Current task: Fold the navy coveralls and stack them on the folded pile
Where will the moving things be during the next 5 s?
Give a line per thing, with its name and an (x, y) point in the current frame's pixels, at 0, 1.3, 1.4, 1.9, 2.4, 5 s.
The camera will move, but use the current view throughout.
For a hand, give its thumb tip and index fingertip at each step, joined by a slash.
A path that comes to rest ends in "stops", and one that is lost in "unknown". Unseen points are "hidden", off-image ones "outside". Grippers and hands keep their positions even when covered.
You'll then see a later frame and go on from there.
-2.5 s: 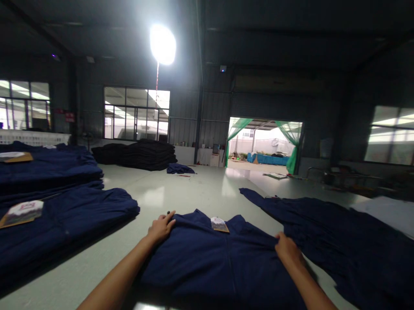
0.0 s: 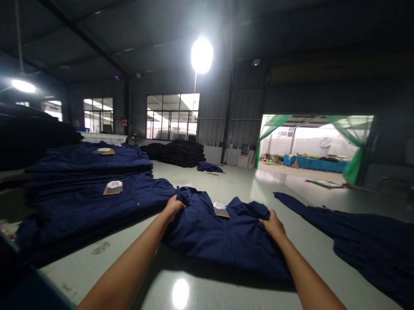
navy coverall with hang tag: (221, 237) (122, 212) (121, 212) (115, 197) stops
navy coverall with hang tag: (365, 241) hidden hidden hidden hidden outside
right hand: (257, 215)/(261, 209) (160, 175)/(165, 170) (159, 177)/(166, 170) (149, 184)/(152, 181) (151, 187)/(152, 186) (368, 258)/(355, 255)

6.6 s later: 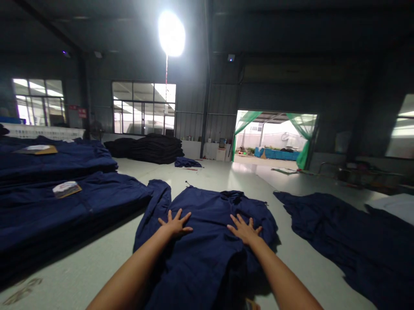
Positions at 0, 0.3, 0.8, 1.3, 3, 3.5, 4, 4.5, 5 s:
navy coverall with hang tag: (206, 245) (220, 249) (214, 236) (210, 236) (207, 239) (220, 230) (220, 230) (224, 233) (227, 236)
left hand: (192, 231)/(190, 215) (196, 240)/(198, 231) (199, 221)/(195, 211) (196, 220)/(190, 213) (192, 217)/(188, 206) (184, 213)/(184, 204) (183, 212)/(180, 204) (164, 211)/(162, 207) (200, 228)/(206, 222)

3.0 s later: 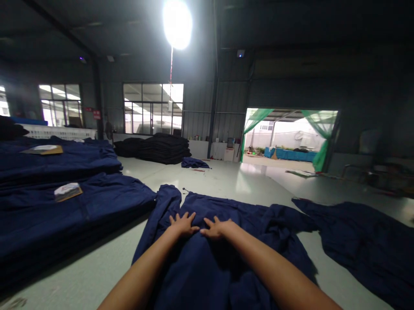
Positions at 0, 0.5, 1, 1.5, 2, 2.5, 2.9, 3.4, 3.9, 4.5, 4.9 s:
navy coverall with hang tag: (217, 254) (231, 244) (231, 244) (236, 248) (241, 254) (239, 257) (235, 258) (221, 256) (223, 255) (223, 256) (208, 256)
left hand: (198, 227)/(195, 213) (190, 221)/(191, 211) (189, 221)/(186, 210) (168, 218)/(166, 213) (208, 243)/(216, 234) (206, 251)/(210, 255) (198, 232)/(206, 220) (175, 221)/(179, 222) (186, 246)/(185, 218) (221, 276)/(212, 231) (187, 249)/(191, 220)

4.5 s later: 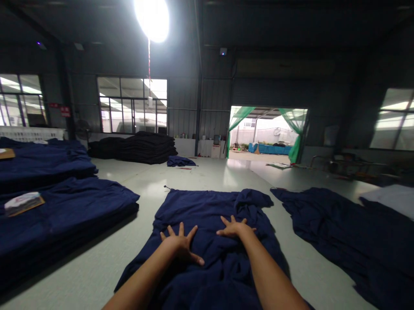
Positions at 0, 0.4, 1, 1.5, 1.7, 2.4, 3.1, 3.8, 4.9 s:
navy coverall with hang tag: (207, 250) (192, 252) (185, 250) (184, 247) (185, 247) (191, 245) (196, 245) (197, 245) (199, 255)
left hand: (204, 269)/(196, 227) (171, 248)/(175, 219) (211, 236)/(207, 216) (225, 246)/(223, 221) (232, 257)/(229, 225) (274, 272)/(268, 244) (238, 208)/(227, 196) (233, 229)/(228, 215) (162, 209)/(157, 204)
right hand: (215, 233)/(221, 217) (218, 232)/(222, 216) (237, 223)/(237, 214) (248, 226)/(246, 223) (253, 231)/(260, 235) (277, 229)/(281, 216) (253, 234)/(242, 220) (256, 235)/(252, 234) (245, 230)/(242, 218)

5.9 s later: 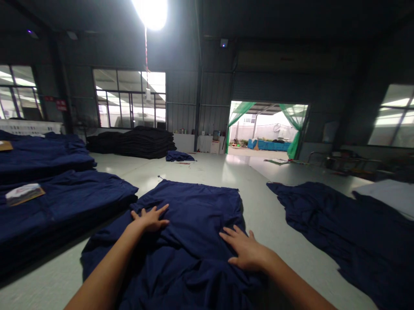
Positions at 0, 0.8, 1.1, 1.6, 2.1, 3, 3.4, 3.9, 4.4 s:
navy coverall with hang tag: (193, 245) (208, 235) (210, 231) (215, 231) (211, 219) (211, 220) (212, 219) stops
left hand: (167, 221)/(167, 206) (188, 232)/(186, 213) (192, 230)/(196, 211) (196, 272)/(214, 241) (196, 212)/(197, 202) (183, 222)/(194, 208) (181, 212)/(188, 205) (207, 238)/(212, 229) (208, 228)/(210, 230)
right hand: (229, 264)/(217, 233) (226, 225)/(226, 214) (230, 225)/(231, 214) (260, 253)/(236, 231) unknown

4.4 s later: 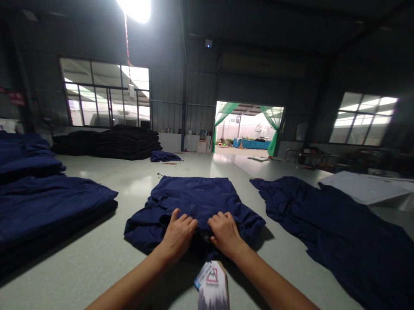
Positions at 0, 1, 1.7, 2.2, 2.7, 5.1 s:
navy coverall with hang tag: (197, 215) (196, 219) (196, 219) (197, 221) (197, 221) (182, 244)
left hand: (193, 227)/(195, 230) (166, 210)/(173, 208) (165, 227)/(171, 230) (187, 256)/(190, 219) (181, 256)/(190, 223) (132, 226)/(130, 226)
right hand: (211, 233)/(209, 228) (241, 222)/(235, 216) (241, 236)/(236, 238) (210, 243)/(212, 217) (242, 234)/(234, 217) (220, 206)/(214, 209)

